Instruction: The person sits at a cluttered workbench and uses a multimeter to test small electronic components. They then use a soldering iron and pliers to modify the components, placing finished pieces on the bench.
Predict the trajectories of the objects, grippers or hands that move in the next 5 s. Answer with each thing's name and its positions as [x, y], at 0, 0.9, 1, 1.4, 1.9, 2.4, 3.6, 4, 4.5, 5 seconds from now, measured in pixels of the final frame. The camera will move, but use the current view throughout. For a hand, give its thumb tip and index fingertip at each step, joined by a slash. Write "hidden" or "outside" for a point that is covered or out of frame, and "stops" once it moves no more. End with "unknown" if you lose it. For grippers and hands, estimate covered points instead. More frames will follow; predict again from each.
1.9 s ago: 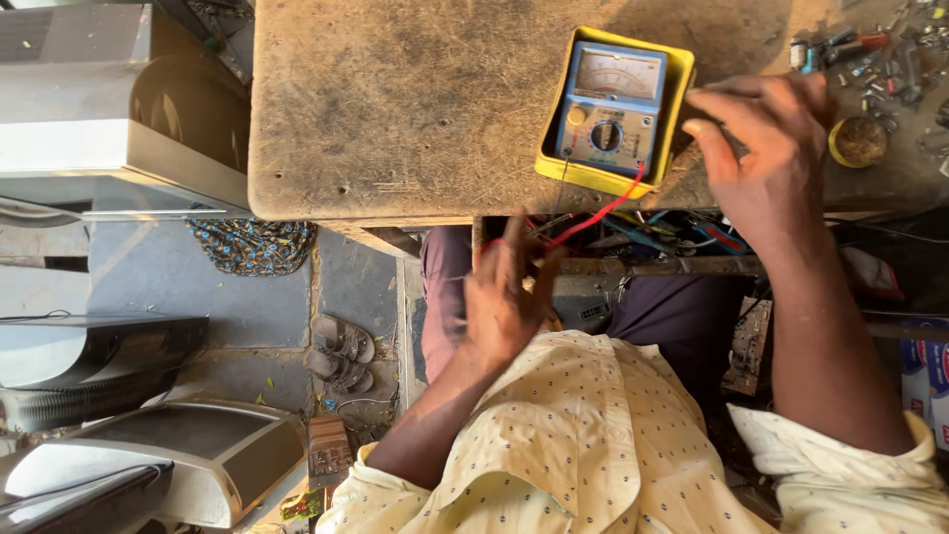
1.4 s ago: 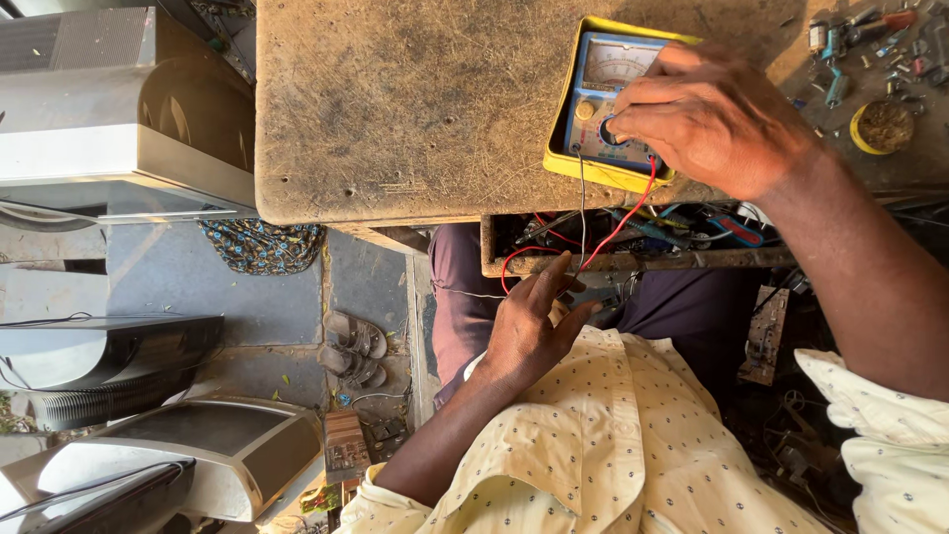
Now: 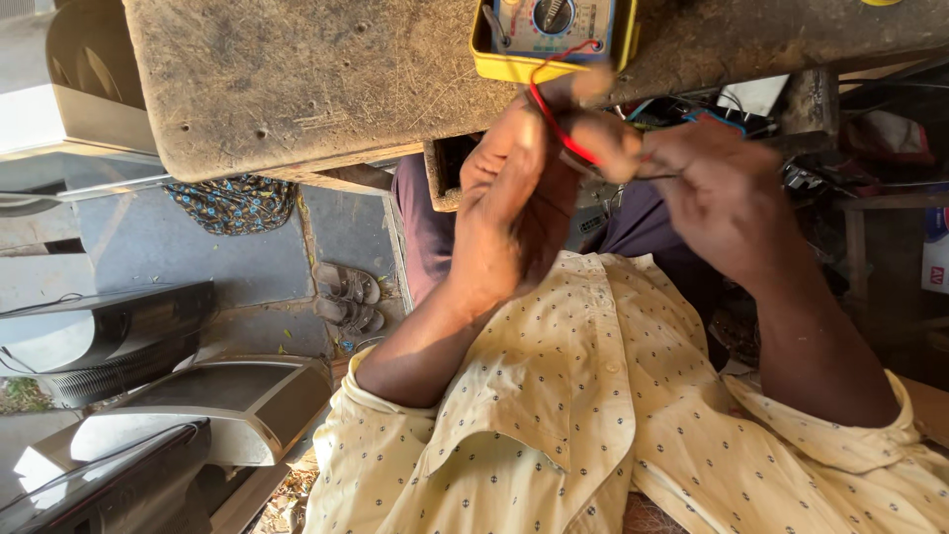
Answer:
test probe with black lead: hidden hidden hidden hidden hidden hidden hidden [393, 300] [276, 295] [620, 211]
wooden tool drawer: [652, 141] [652, 141] [628, 141] [624, 160] [621, 174] stops
left hand: [518, 134]/[580, 112] [529, 172]/[521, 137] [539, 187]/[525, 150] [521, 219]/[515, 191] [488, 235]/[489, 204] [442, 232]/[434, 201] [349, 183]/[402, 173] [402, 245]/[435, 234] [309, 282]/[312, 250] [589, 269]/[624, 225]
right hand: [636, 160]/[630, 145] [601, 231]/[627, 146] [593, 224]/[627, 161] [594, 246]/[635, 220] [561, 180]/[580, 166] [536, 164]/[531, 163] [830, 119]/[844, 109] unknown

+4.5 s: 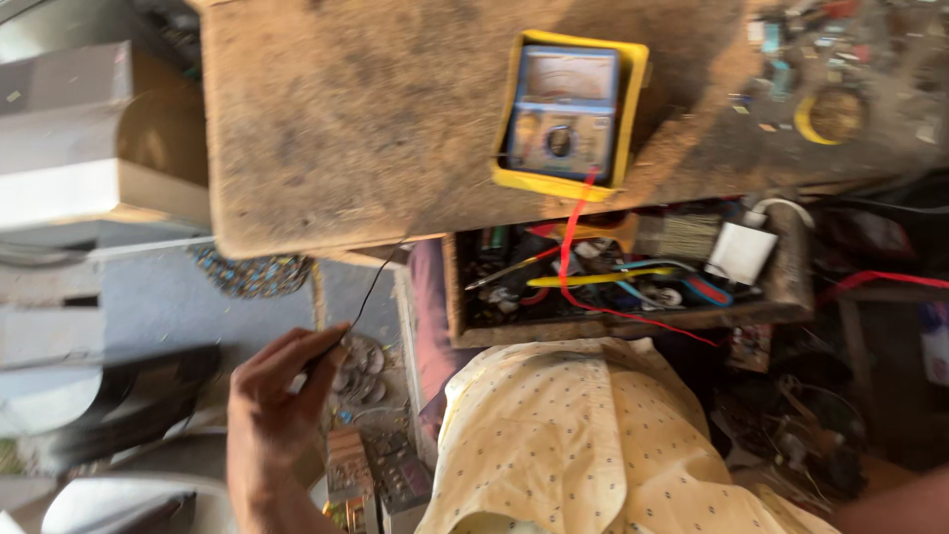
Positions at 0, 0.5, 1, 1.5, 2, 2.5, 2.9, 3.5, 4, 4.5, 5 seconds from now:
test probe with red lead: hidden hidden hidden [846, 270] [947, 295] [917, 314] [881, 294] [854, 281] [841, 275] [831, 277] [799, 251]
test probe with black lead: [314, 363] [619, 301] [625, 325] [723, 312] [873, 242] [857, 247] [813, 226] [731, 199] [707, 203] stops
small dark metal potentiometer: hidden [679, 119] [679, 119] [679, 119] [679, 119] [716, 154] [753, 190] [750, 206] [737, 202] [730, 206] [723, 203]
left hand: [343, 353]/[349, 324] [593, 351]/[622, 315] [514, 268]/[538, 213] [674, 358]/[712, 335] [697, 234]/[738, 163] [719, 157]/[759, 112] [752, 213]/[766, 176] [730, 222]/[747, 190] [718, 227]/[735, 197] [716, 229]/[727, 201] [720, 230]/[734, 194]

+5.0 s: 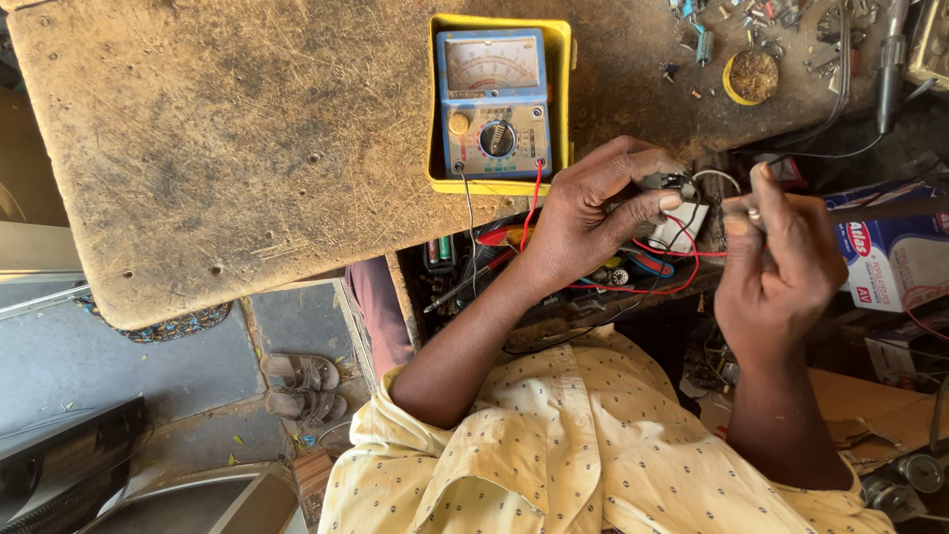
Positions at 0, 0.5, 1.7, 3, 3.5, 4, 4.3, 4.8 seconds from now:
test probe with red lead: [750, 217] [699, 208] [690, 197] [681, 192] [702, 210] [710, 228] [707, 230] [705, 218]
right hand: [746, 205]/[766, 164] [701, 211]/[704, 181] [692, 198]/[700, 170] [684, 190]/[686, 176] [676, 201]/[689, 185] [683, 209]/[694, 207] [682, 209]/[694, 206] [689, 208]/[695, 190]

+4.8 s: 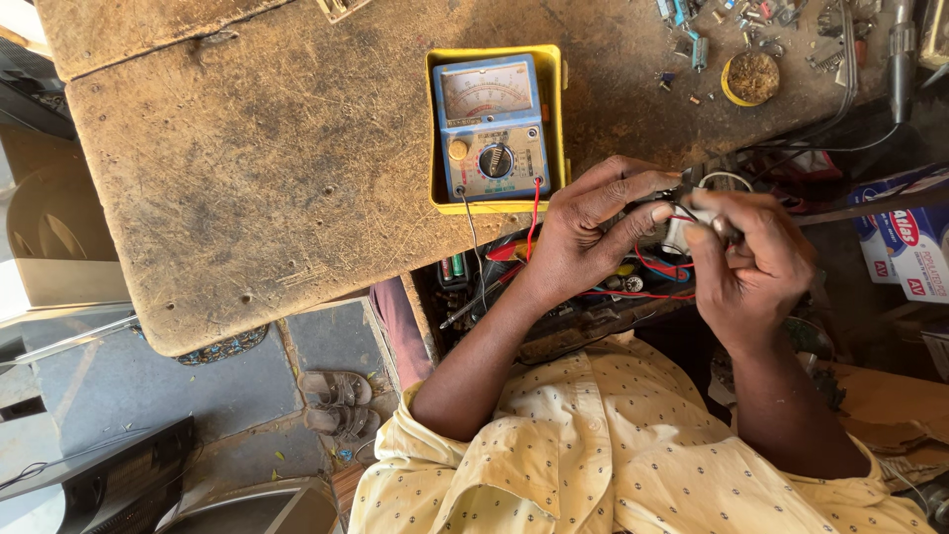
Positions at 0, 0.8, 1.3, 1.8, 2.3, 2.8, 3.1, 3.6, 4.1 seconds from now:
test probe with red lead: [718, 224] [694, 202] [690, 203] [713, 206] [732, 190] [709, 159] [718, 127] outside outside
test probe with black lead: [652, 197] [656, 194] [657, 194] [663, 193] hidden hidden hidden [661, 182] [638, 170]
small dark metal potentiometer: [678, 196] [676, 192] [675, 193] [683, 193] [679, 177] [661, 158] [658, 148] [619, 41] [619, 41]
left hand: [668, 218]/[674, 180] [668, 213]/[677, 178] [671, 215]/[679, 176] [672, 215]/[679, 174] [667, 202]/[652, 130] [653, 187]/[629, 114] [647, 180]/[610, 106] [652, 183]/[605, 108] [653, 181]/[621, 113]
right hand: [701, 214]/[705, 196] [697, 204]/[697, 180] [696, 205]/[698, 184] [697, 213]/[707, 183] [715, 187]/[730, 164] [674, 176]/[681, 146] [672, 146]/[682, 132] [687, 2]/outside [684, 13]/outside

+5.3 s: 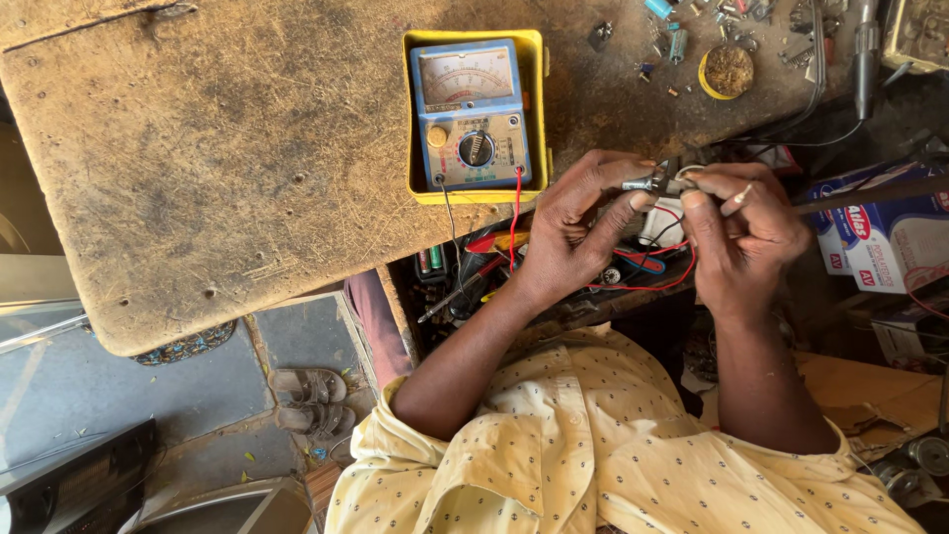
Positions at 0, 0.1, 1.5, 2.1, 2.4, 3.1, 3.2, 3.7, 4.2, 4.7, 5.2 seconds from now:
test probe with red lead: [735, 200] [731, 204] [712, 209] [717, 192] [692, 194] [660, 195] [661, 193] [662, 192] [677, 204] [704, 210] [705, 209]
right hand: [694, 190]/[693, 188] [689, 193]/[689, 190] [664, 205]/[671, 189] [687, 206]/[695, 170] [693, 199]/[694, 173] [666, 203]/[668, 186] [668, 200]/[669, 184] [671, 203]/[673, 182] [670, 204]/[681, 180] [677, 199]/[682, 195] [677, 197]/[685, 192]

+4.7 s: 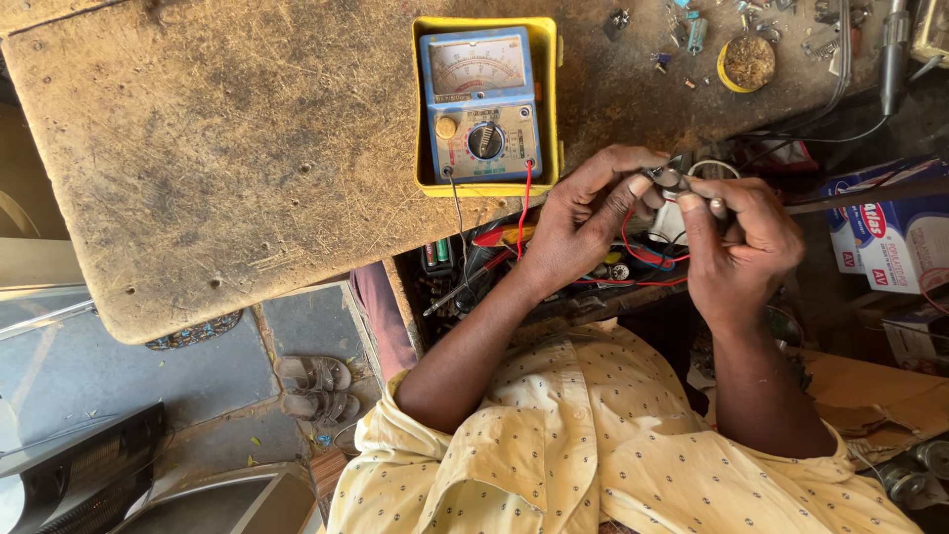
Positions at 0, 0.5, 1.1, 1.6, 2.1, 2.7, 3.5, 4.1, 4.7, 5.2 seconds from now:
test probe with red lead: [718, 206] [719, 206] [714, 204] [710, 203] [689, 193] [681, 195] [692, 200] [740, 195] [724, 194] [746, 40]
small blue potentiometer with metal shaft: [666, 178] [669, 180] [667, 180] [664, 184] [663, 182] [663, 182] [666, 183] [673, 185] [668, 185] [689, 36]
left hand: [647, 188]/[665, 173] [651, 196]/[666, 171] [652, 193]/[668, 167] [648, 196]/[663, 183] [649, 194]/[663, 179] [649, 192]/[662, 182] [649, 194]/[664, 175] [660, 205]/[666, 182] [658, 205]/[647, 139] [652, 187]/[619, 116]
right hand: [690, 195]/[696, 191] [690, 193]/[699, 188] [685, 194]/[693, 190] [679, 198]/[689, 187] [691, 195]/[697, 176] [683, 197]/[686, 180] [675, 200]/[688, 175] [707, 191]/[702, 184] [678, 197]/[689, 186] [704, 55]/[721, 35]

